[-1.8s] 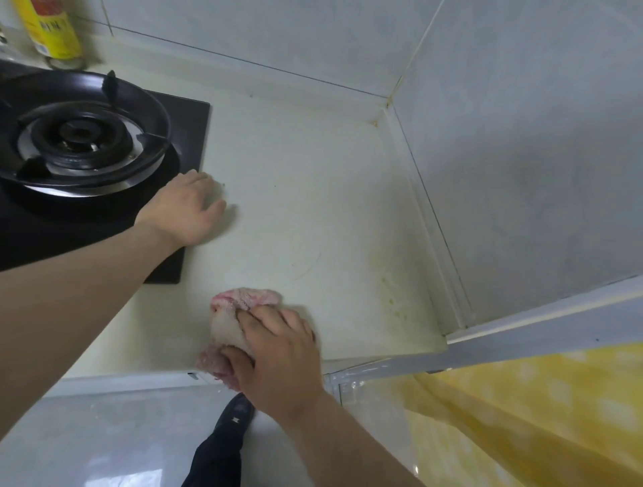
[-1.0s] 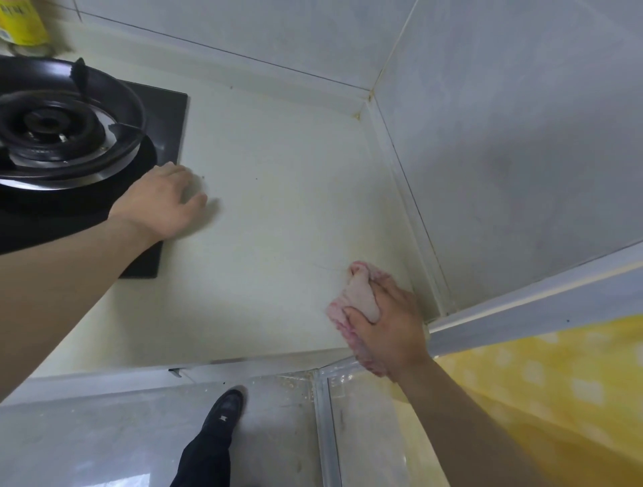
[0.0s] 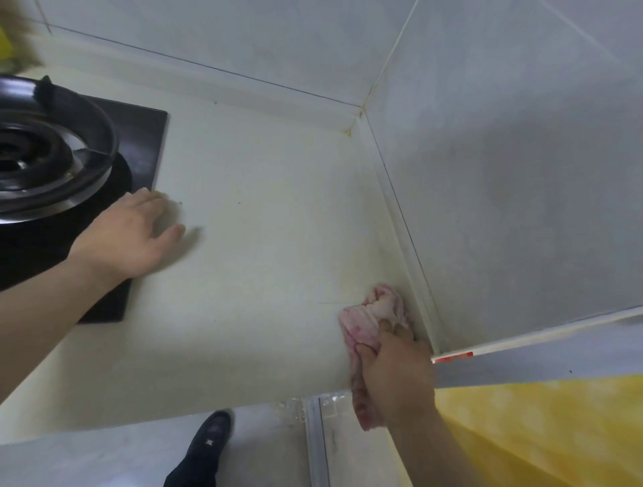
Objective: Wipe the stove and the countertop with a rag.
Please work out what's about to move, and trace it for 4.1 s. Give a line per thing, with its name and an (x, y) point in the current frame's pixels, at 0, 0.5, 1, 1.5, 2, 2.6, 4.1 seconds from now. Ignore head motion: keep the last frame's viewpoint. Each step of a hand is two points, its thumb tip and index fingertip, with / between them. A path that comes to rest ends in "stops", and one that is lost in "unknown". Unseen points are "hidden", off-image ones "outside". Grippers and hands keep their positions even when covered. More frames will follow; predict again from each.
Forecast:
pink and white rag: (370, 336) (357, 271) (355, 260) (375, 341) (365, 298) (353, 243) (383, 258)
right hand: (363, 338)/(384, 316) (345, 256)/(365, 264) (343, 254)/(361, 249) (367, 353)/(386, 337) (363, 288)/(381, 268) (356, 227)/(358, 217) (366, 286)/(391, 229)

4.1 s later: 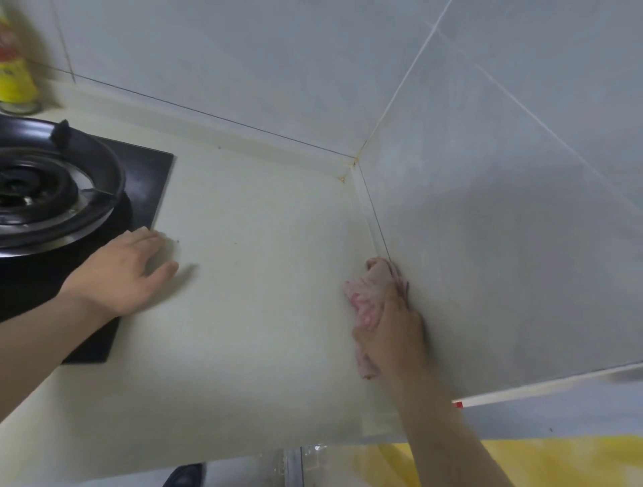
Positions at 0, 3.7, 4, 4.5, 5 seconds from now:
pink and white rag: (372, 304) (333, 187) stops
left hand: (177, 262)/(168, 236) (179, 271)/(165, 253) (183, 256)/(165, 242) (195, 183)/(159, 163) (193, 185)/(161, 174)
right hand: (355, 331)/(380, 276) (307, 177)/(336, 171) (319, 191)/(326, 177) (312, 183)/(341, 177) (319, 182)/(339, 176)

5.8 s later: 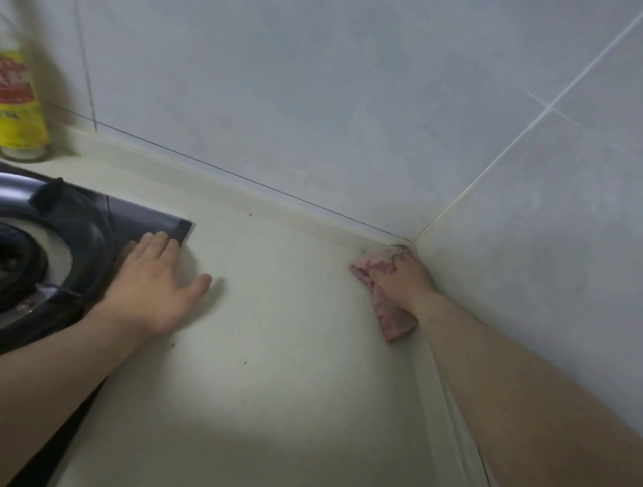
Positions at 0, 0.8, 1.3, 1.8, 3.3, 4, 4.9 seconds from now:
pink and white rag: (383, 283) (387, 319) (392, 399) (348, 386) outside outside outside
left hand: (206, 275)/(169, 252) (206, 275)/(168, 248) (210, 274)/(168, 238) (197, 351)/(189, 290) outside outside outside
right hand: (370, 270)/(396, 258) (365, 304)/(380, 293) (425, 398)/(412, 392) (349, 427)/(364, 391) outside outside outside

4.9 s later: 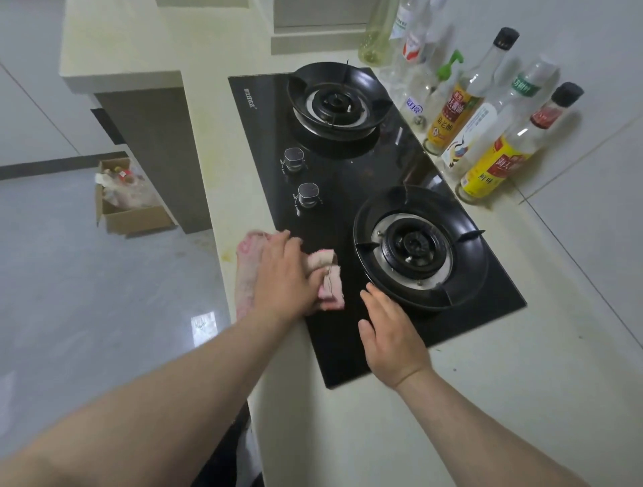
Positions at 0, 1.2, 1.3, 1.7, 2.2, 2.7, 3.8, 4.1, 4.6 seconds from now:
pink and white rag: (286, 275) (257, 263) (256, 259) (242, 209) (233, 175) (241, 219) (235, 194) (244, 235) (234, 187)
left hand: (324, 269)/(299, 247) (294, 255)/(225, 235) (296, 248)/(227, 230) (278, 198)/(215, 183) (260, 169)/(215, 152) (262, 215)/(218, 193) (256, 192)/(215, 170) (267, 234)/(223, 209) (254, 183)/(215, 162)
right hand: (363, 318)/(360, 289) (335, 299)/(330, 280) (326, 269)/(321, 246) (319, 245)/(320, 225) (318, 242)/(319, 222) (319, 246)/(320, 227) (303, 248)/(319, 226) stops

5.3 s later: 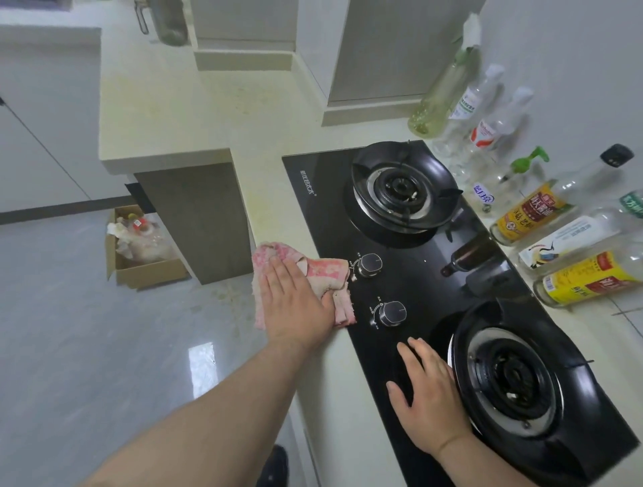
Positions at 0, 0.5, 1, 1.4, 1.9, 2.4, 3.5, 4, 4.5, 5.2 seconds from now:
pink and white rag: (301, 285) (296, 267) (285, 234) (279, 218) (262, 168) (273, 198) (255, 155) (262, 163) (285, 140) (281, 145)
left hand: (327, 286)/(283, 255) (319, 265)/(275, 237) (306, 231)/(265, 208) (301, 216)/(262, 196) (280, 165)/(247, 145) (292, 196)/(257, 178) (275, 151)/(246, 130) (281, 168)/(261, 156) (310, 144)/(293, 115) (302, 140)/(299, 123)
right hand: (391, 382)/(399, 348) (379, 341)/(380, 313) (325, 217)/(324, 195) (333, 201)/(330, 183) (333, 202)/(331, 185) (333, 202)/(330, 185) (314, 169)/(324, 157) (319, 169)/(323, 163) (319, 165)/(330, 148) (316, 164)/(329, 152)

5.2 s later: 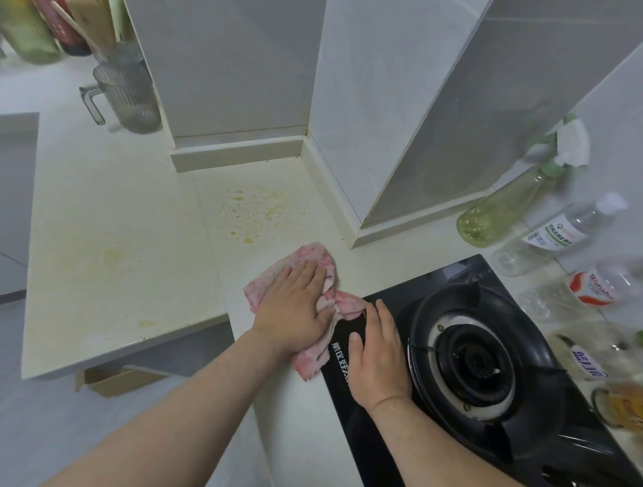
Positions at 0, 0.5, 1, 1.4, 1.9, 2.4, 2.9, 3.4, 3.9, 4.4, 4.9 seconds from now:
pink and white rag: (301, 303) (288, 278) (320, 256) (320, 244) (259, 294) (266, 299) (264, 293) (259, 288) (237, 216) (235, 239) (239, 271)
left hand: (333, 302)/(323, 260) (311, 282)/(295, 242) (348, 269)/(328, 225) (347, 252)/(327, 215) (276, 310)/(270, 257) (290, 298)/(272, 260) (289, 284)/(266, 251) (286, 292)/(264, 270) (257, 209)/(243, 184) (257, 239)/(246, 208) (266, 264)/(238, 219)
right hand: (354, 331)/(368, 302) (357, 330)/(365, 302) (360, 332)/(364, 304) (358, 331)/(361, 305) (357, 328)/(365, 301) (352, 332)/(363, 305) (336, 293)/(354, 266) (318, 252)/(317, 230) (317, 252)/(316, 229) (317, 253)/(317, 232) (301, 261)/(315, 232)

